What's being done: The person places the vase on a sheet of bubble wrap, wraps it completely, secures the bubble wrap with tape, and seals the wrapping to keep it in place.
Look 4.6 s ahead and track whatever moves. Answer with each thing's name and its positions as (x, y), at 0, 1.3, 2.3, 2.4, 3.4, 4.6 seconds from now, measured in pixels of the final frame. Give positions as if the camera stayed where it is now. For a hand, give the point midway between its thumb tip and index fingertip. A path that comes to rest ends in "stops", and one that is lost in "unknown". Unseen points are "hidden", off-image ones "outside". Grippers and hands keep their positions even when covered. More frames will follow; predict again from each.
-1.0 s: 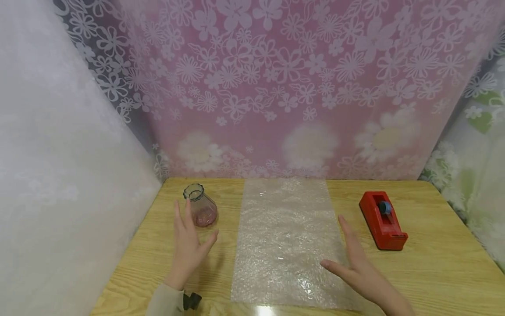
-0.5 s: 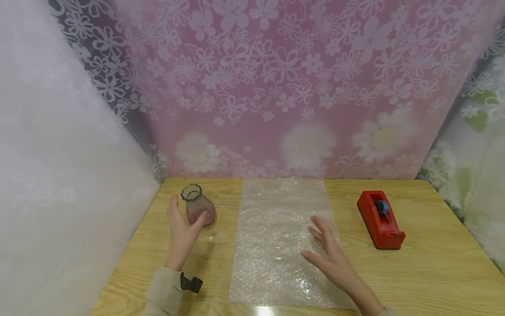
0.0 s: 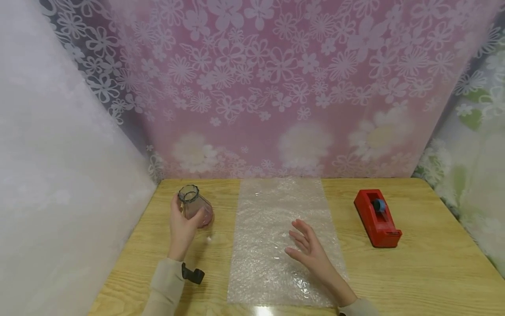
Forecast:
purple and blue glass vase: (196, 207) (206, 207) (252, 223) (255, 225) (283, 239) (288, 243)
left hand: (196, 199) (210, 192) (251, 205) (253, 207) (272, 224) (271, 234)
right hand: (297, 233) (295, 234) (297, 235) (297, 235) (299, 239) (304, 241)

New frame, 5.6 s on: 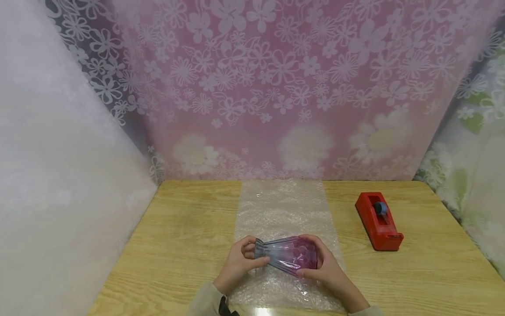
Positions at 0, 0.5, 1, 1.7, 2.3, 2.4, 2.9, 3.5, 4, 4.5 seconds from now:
left hand: (271, 252) (271, 256) (271, 258) (269, 247) (298, 269) (300, 273) (299, 280) (299, 268) (305, 267) (308, 264)

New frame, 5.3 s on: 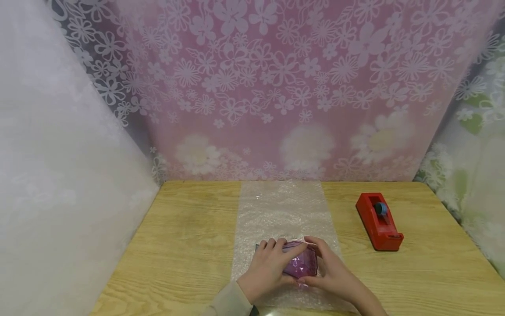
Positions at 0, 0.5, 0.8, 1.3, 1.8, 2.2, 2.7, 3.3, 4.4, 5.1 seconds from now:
right hand: (306, 256) (302, 291) (303, 306) (306, 306) (305, 289) (306, 282) (307, 278) (309, 279) (306, 267) (305, 271)

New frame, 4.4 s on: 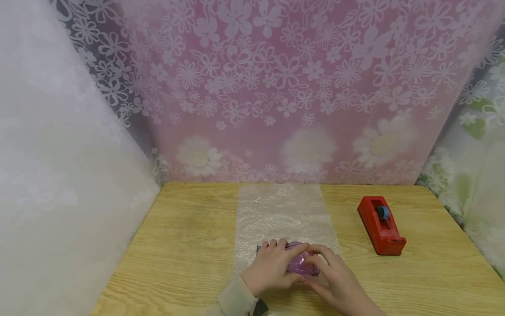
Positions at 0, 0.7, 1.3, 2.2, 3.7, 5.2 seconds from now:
purple and blue glass vase: (290, 259) (290, 266) (289, 266) (289, 265) (289, 269) (289, 265)
sheet of clear bubble wrap: (286, 239) (287, 242) (286, 243) (288, 244) stops
left hand: (312, 261) (310, 266) (308, 260) (307, 254) (308, 257) (301, 256)

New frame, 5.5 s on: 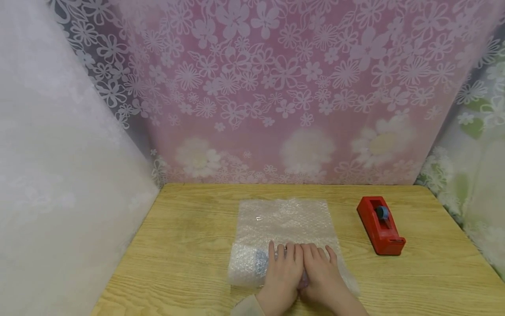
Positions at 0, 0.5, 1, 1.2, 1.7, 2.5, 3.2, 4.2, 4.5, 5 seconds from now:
left hand: (303, 263) (304, 270) (303, 272) (303, 275) (306, 282) (305, 279) (305, 278) (302, 256) (302, 259) (300, 254)
right hand: (303, 268) (305, 271) (304, 273) (302, 276) (304, 284) (305, 279) (305, 274) (306, 262) (306, 261) (302, 263)

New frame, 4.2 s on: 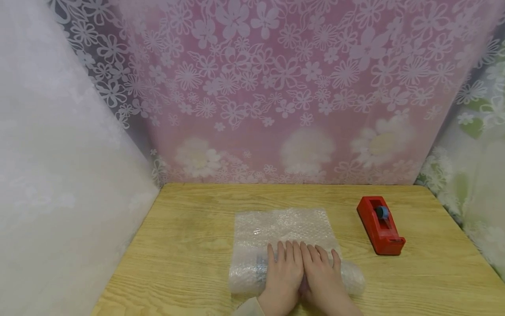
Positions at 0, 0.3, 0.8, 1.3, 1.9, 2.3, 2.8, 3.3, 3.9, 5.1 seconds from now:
sheet of clear bubble wrap: (289, 255) (288, 255) (288, 255) (287, 255) (288, 256) (289, 259) (289, 266) stops
left hand: (302, 256) (301, 259) (300, 254) (301, 260) (302, 269) (303, 275) (306, 286) (303, 286) (306, 284) (308, 286)
right hand: (306, 262) (305, 261) (302, 263) (300, 266) (299, 271) (301, 277) (303, 289) (301, 287) stops

